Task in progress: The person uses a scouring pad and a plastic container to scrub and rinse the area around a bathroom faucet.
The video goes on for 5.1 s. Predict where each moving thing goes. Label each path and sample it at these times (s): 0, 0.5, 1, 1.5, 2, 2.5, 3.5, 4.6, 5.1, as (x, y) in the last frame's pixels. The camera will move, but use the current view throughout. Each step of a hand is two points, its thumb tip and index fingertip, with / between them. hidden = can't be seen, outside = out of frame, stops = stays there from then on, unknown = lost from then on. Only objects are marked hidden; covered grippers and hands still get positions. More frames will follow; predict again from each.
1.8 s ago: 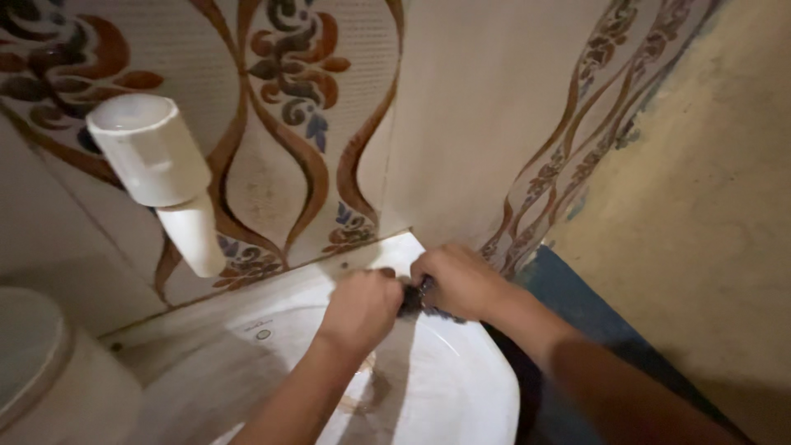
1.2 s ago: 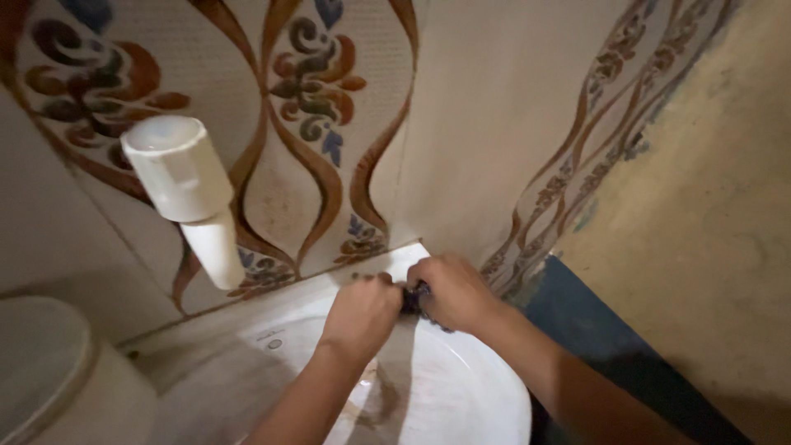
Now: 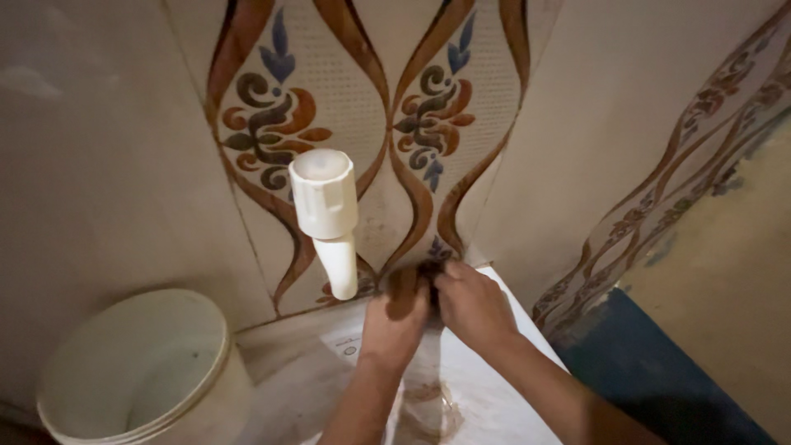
dark steel scouring pad: (431, 278) (370, 289) (382, 291) (378, 288) (379, 290) (379, 281) (377, 268) (374, 269) (374, 259)
left hand: (413, 300)/(420, 287) (345, 313)/(345, 281) (362, 315)/(363, 290) (361, 303)/(366, 275) (370, 303)/(370, 289) (366, 297)/(365, 282) (353, 285)/(355, 269) (361, 285)/(350, 265) (349, 278)/(346, 261)
right hand: (446, 293)/(446, 294) (383, 299)/(385, 302) (393, 294)/(392, 287) (397, 296)/(381, 280) (400, 304)/(386, 291) (396, 297)/(389, 285) (408, 281)/(392, 263) (404, 282)/(388, 263) (408, 271)/(399, 260)

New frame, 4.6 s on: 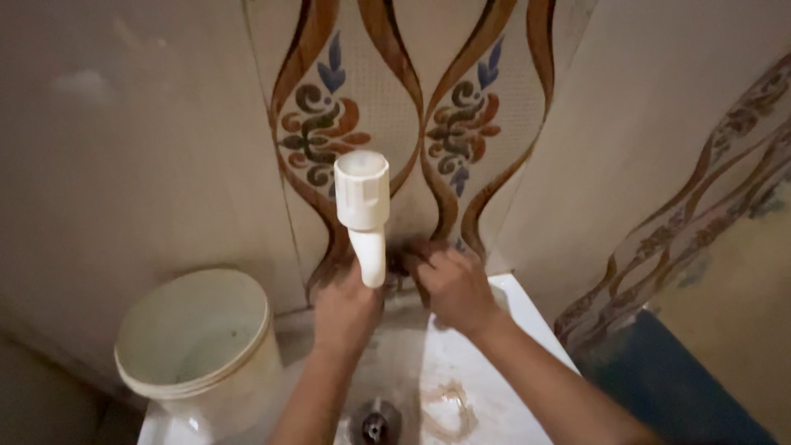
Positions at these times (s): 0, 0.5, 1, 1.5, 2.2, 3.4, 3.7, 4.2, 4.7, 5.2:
dark steel scouring pad: (395, 263) (396, 254) (397, 265) (399, 277) (394, 281) (396, 273) (394, 237) (389, 231) (387, 250) (382, 255)
left hand: (383, 278)/(374, 258) (372, 271)/(370, 255) (378, 280)/(385, 271) (383, 289)/(388, 279) (382, 290)/(385, 281) (378, 285)/(381, 268) (360, 255)/(353, 237) (345, 236)/(335, 218) (343, 264)/(341, 253) (349, 273)/(345, 261)
right hand: (424, 277)/(409, 258) (428, 266)/(419, 256) (422, 275)/(409, 264) (415, 283)/(410, 274) (425, 301)/(406, 284) (422, 280)/(406, 267) (419, 236)/(411, 235) (416, 223)/(412, 220) (406, 251)/(414, 259) (395, 259)/(384, 249)

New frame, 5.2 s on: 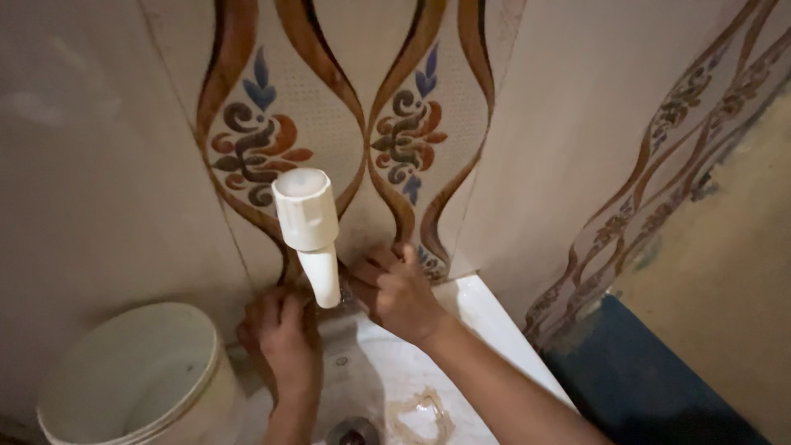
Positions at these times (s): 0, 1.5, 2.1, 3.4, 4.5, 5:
dark steel scouring pad: (344, 284) (348, 276) (355, 284) (360, 304) (335, 319) (362, 282)
left hand: (311, 305)/(306, 293) (307, 295)/(307, 280) (310, 307)/(315, 297) (323, 333)/(326, 312) (318, 339)/(317, 323) (328, 318)/(323, 305)
right hand: (357, 289)/(344, 279) (362, 275)/(358, 268) (369, 295)/(369, 292) (370, 312)/(356, 299) (362, 325)/(354, 315) (376, 289)/(369, 278)

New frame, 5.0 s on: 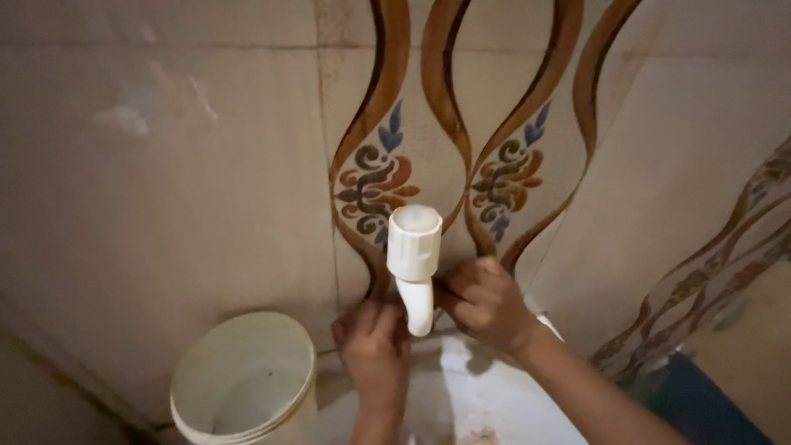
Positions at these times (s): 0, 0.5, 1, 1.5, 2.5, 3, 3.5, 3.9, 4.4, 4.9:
dark steel scouring pad: (435, 300) (443, 271) (451, 303) (466, 329) (496, 263) (482, 302) (499, 266) (502, 257) (500, 271) (487, 289)
left hand: (400, 331)/(397, 319) (420, 310)/(407, 289) (428, 320)/(428, 315) (442, 348)/(446, 342) (464, 284)/(475, 269) (465, 329)/(467, 317) (469, 280)/(477, 266) (474, 275)/(482, 258) (478, 276)/(484, 264) (457, 309)/(469, 288)
right hand: (449, 308)/(443, 298) (474, 280)/(481, 278) (484, 310)/(485, 308) (490, 339)/(493, 337) (513, 278)/(511, 258) (496, 325)/(494, 323) (515, 271)/(516, 271) (524, 267)/(516, 257) (517, 274)/(511, 268) (508, 302)/(503, 295)

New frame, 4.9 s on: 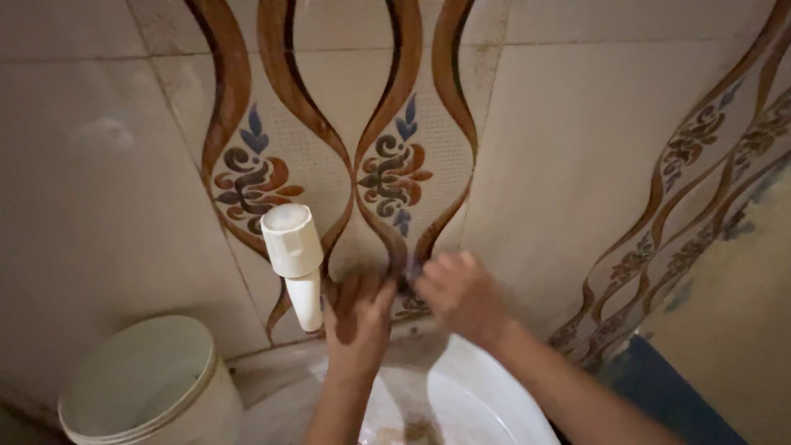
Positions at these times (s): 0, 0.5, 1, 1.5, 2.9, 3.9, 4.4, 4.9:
dark steel scouring pad: (408, 279) (410, 219) (398, 252) (345, 280) (291, 274) (324, 211) (333, 301) (334, 277)
left hand: (379, 301)/(389, 280) (390, 241)/(391, 218) (376, 271)/(380, 251) (324, 307)/(300, 275) (263, 284)/(247, 255) (307, 303)/(298, 274) (301, 307)/(305, 300) (265, 261)/(253, 246)
right hand: (429, 291)/(423, 284) (441, 222)/(422, 212) (418, 253)/(416, 249) (370, 291)/(372, 288) (376, 284)/(375, 284) (353, 202)/(336, 189) (366, 319)/(354, 303) (352, 302)/(339, 264)

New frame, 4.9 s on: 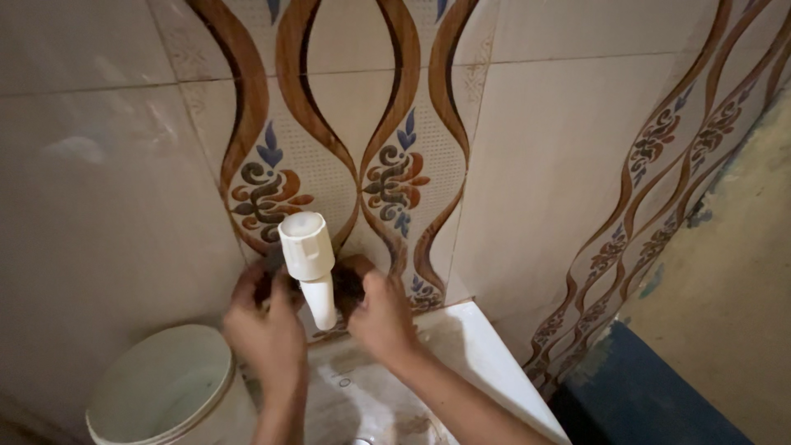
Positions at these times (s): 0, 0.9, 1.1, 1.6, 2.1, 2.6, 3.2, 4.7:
dark steel scouring pad: (342, 282) (344, 276) (341, 247) (340, 290) (335, 228) (356, 262) (338, 241) (373, 297)
left hand: (280, 270)/(266, 256) (264, 253)/(258, 231) (284, 294)/(283, 277) (276, 250)/(268, 231) (280, 290)/(277, 269) (268, 269)/(265, 246) (261, 279)/(260, 257) (340, 335)/(340, 321)
right hand: (360, 305)/(345, 270) (357, 289)/(352, 267) (352, 245)/(342, 231) (346, 285)/(338, 270) (345, 223)/(348, 215) (384, 269)/(378, 253) (351, 239)/(347, 232) (386, 277)/(381, 266)

